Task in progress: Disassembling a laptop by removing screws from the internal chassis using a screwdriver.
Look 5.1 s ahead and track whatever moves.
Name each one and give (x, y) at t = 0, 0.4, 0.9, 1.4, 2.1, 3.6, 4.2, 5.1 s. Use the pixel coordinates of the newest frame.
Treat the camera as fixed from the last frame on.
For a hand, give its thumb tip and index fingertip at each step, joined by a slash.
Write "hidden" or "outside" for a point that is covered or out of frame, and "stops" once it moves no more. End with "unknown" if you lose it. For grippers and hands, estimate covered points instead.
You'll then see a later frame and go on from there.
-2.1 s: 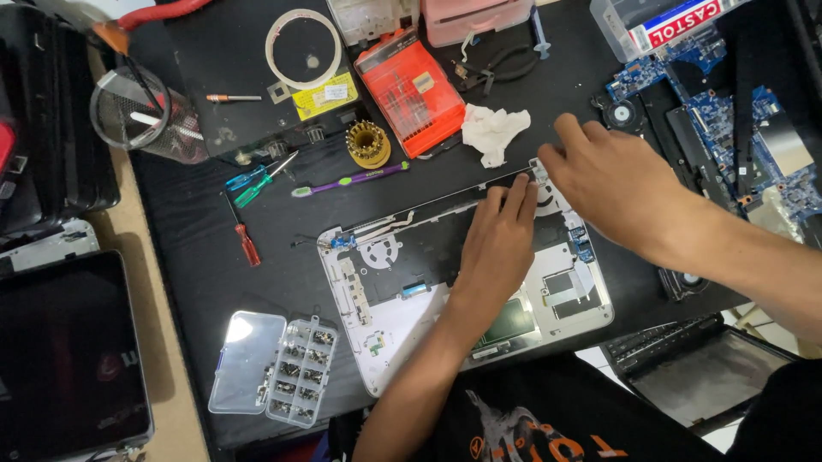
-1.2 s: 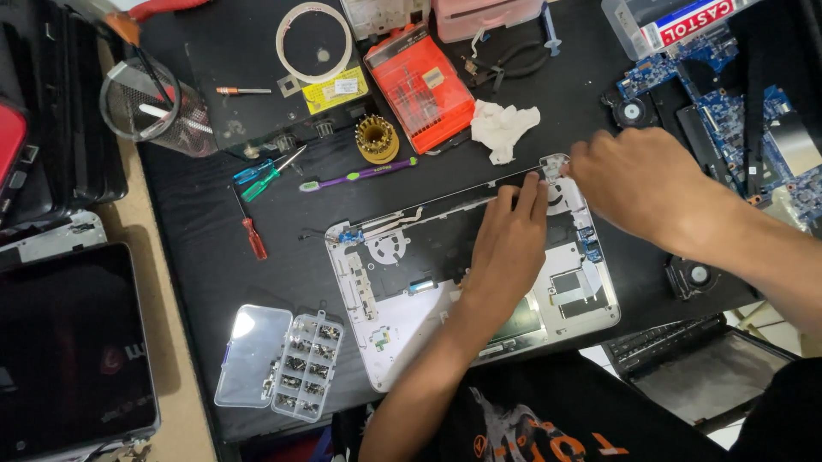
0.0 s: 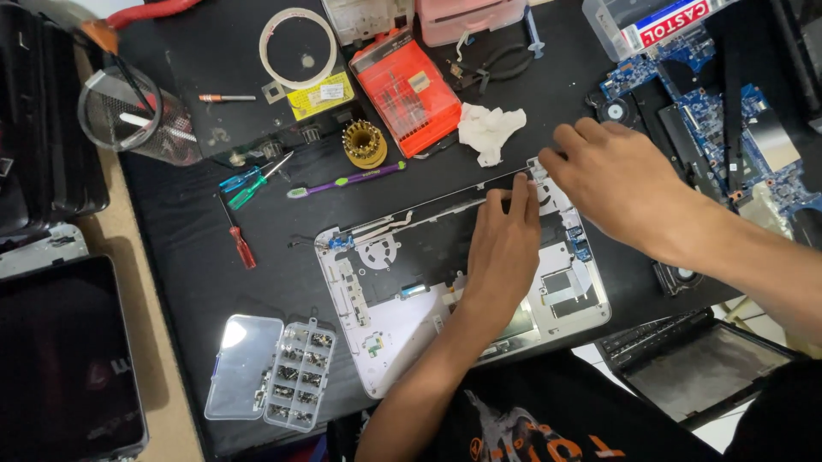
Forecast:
right hand: (585, 169)/(565, 171) (592, 185)/(548, 165) (598, 178)/(544, 163) (591, 168)/(574, 164) (585, 172)/(564, 169) (578, 175)/(548, 168) (566, 192)/(556, 160) (585, 177)/(578, 177)

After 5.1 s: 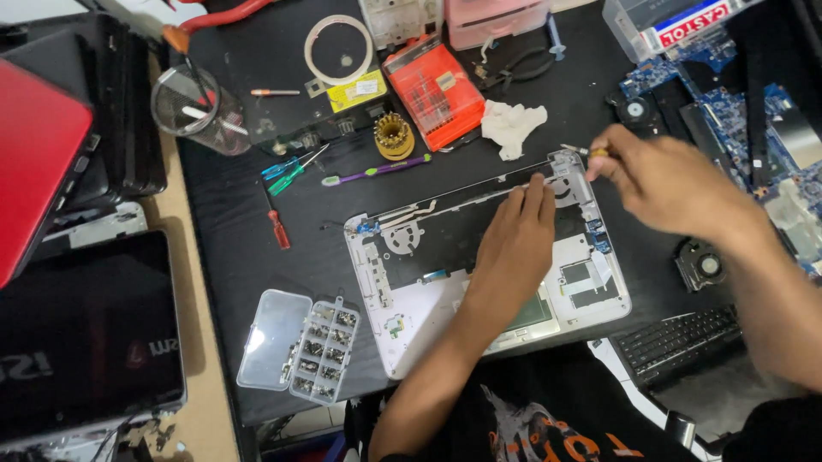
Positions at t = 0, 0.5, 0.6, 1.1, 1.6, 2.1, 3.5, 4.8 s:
yellow and black screwdriver: (600, 153) (591, 163) (594, 163) (615, 182) (614, 183) (607, 169) (576, 163) hidden
left hand: (536, 222)/(548, 187) (488, 272)/(492, 233) (491, 270)/(493, 231) (507, 267)/(517, 223) (511, 268)/(519, 223) (508, 265)/(518, 222) (508, 265)/(518, 223) (527, 274)/(518, 223)
right hand: (597, 166)/(592, 168) (585, 158)/(585, 168) (587, 164)/(586, 163) (592, 182)/(590, 168) (589, 184)/(588, 169) (586, 166)/(586, 158) (596, 167)/(569, 151) (575, 170)/(576, 166)

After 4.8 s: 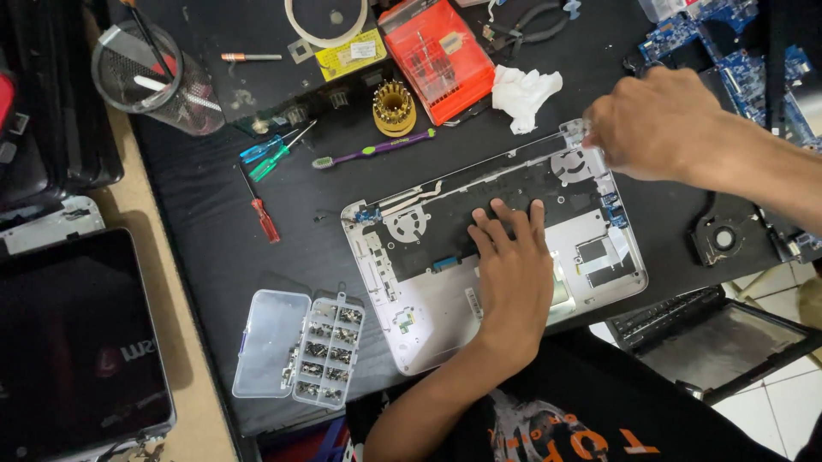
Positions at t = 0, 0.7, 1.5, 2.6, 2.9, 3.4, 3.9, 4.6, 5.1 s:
yellow and black screwdriver: hidden hidden (628, 144) (624, 133) (605, 153) (600, 156) (576, 153) (670, 169) (519, 299)
left hand: (545, 256)/(535, 202) (540, 254)/(535, 203) (526, 249)/(534, 204) (526, 246)/(536, 202) (504, 260)/(512, 220) (356, 270)/(358, 230) (351, 263)/(353, 229) (419, 309)/(426, 285) (348, 420)/(352, 461)
right hand: (600, 142)/(597, 138) (609, 135)/(622, 141) (621, 140)/(633, 140) (620, 130)/(624, 129) (577, 165)/(575, 137) (578, 165)/(571, 137) (575, 162)/(563, 137) (666, 173)/(670, 162) (507, 306)/(516, 280)

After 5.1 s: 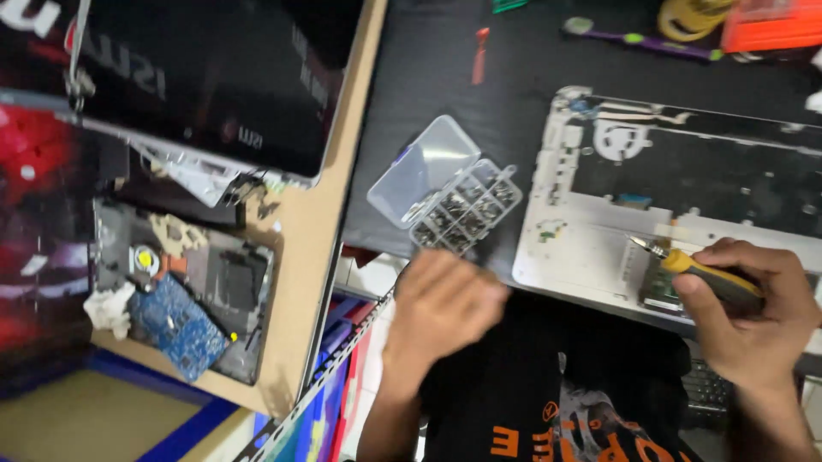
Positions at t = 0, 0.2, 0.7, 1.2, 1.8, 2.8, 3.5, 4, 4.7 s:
yellow and black screwdriver: (704, 273) (634, 268) (559, 257) (553, 253) (550, 253) (545, 259) stops
left hand: (493, 271)/(474, 307) (359, 282)/(392, 259) (383, 262)/(411, 237) (388, 255)/(417, 231) (395, 249)/(421, 236) (389, 256)/(414, 229) (384, 258)/(410, 235) (395, 257)/(415, 232) (416, 241)/(438, 215)
right hand: (684, 274)/(714, 254) (621, 271)/(644, 253) (541, 254)/(551, 244) (536, 252)/(550, 236) (533, 256)/(548, 238) (527, 262)/(540, 243) stops

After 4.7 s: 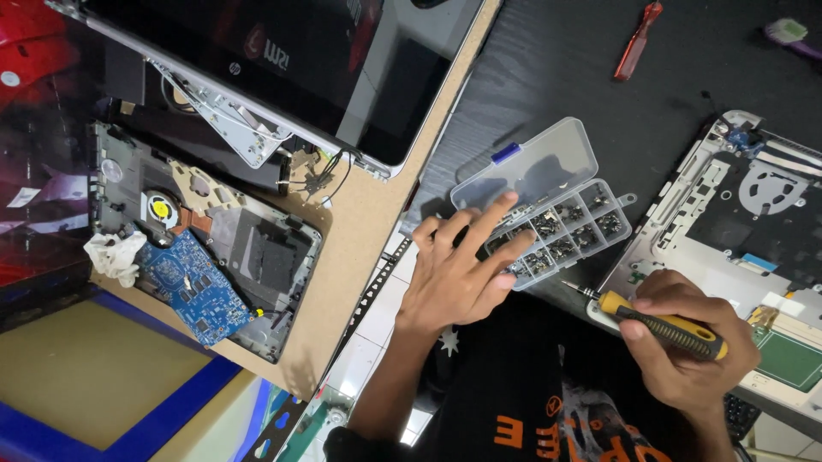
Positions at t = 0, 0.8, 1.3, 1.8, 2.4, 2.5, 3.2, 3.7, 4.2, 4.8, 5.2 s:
yellow and black screwdriver: (654, 323) (655, 318) (655, 321) (652, 320) (653, 320) (654, 322) (656, 323) (656, 324) (655, 322) (652, 321) (644, 298)
left hand: (505, 266)/(530, 233) (516, 277)/(532, 238) (504, 276)/(522, 245) (511, 272)/(530, 237) (495, 273)/(519, 237) (505, 264)/(524, 232) (510, 287)/(536, 237) (487, 279)/(513, 239) (500, 279)/(525, 233) (520, 278)/(526, 233) (515, 271)/(534, 243)
right hand: (629, 319)/(650, 300) (629, 314)/(650, 299) (628, 316)/(650, 299) (626, 317)/(647, 299) (628, 317)/(649, 300) (627, 318)/(650, 302) (629, 320)/(650, 303) (628, 320)/(651, 303) (630, 320)/(652, 302) (624, 318)/(645, 300) (616, 294)/(631, 278)

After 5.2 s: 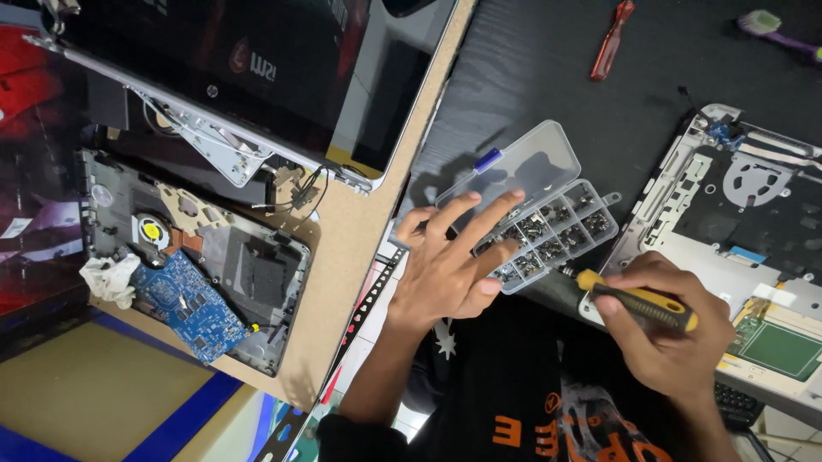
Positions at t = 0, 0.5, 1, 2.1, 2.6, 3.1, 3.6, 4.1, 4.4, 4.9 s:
yellow and black screwdriver: (628, 298) (607, 277) (603, 275) (614, 279) (582, 266) (581, 267) (624, 268) (634, 270) (646, 275) outside
left hand: (496, 279)/(518, 247) (503, 282)/(518, 232) (487, 291)/(514, 240) (503, 287)/(520, 228) (499, 289)/(521, 223) (497, 284)/(520, 222) (534, 255)/(524, 243) (538, 254)/(527, 254) (555, 265)/(538, 261) (652, 299)/(657, 302)
right hand: (600, 295)/(615, 278) (581, 277)/(592, 260) (576, 278)/(588, 263) (586, 280)/(596, 263) (556, 272)/(566, 251) (555, 272)/(563, 249) (607, 267)/(611, 254) (615, 268)/(617, 255) (628, 273)/(630, 260) outside

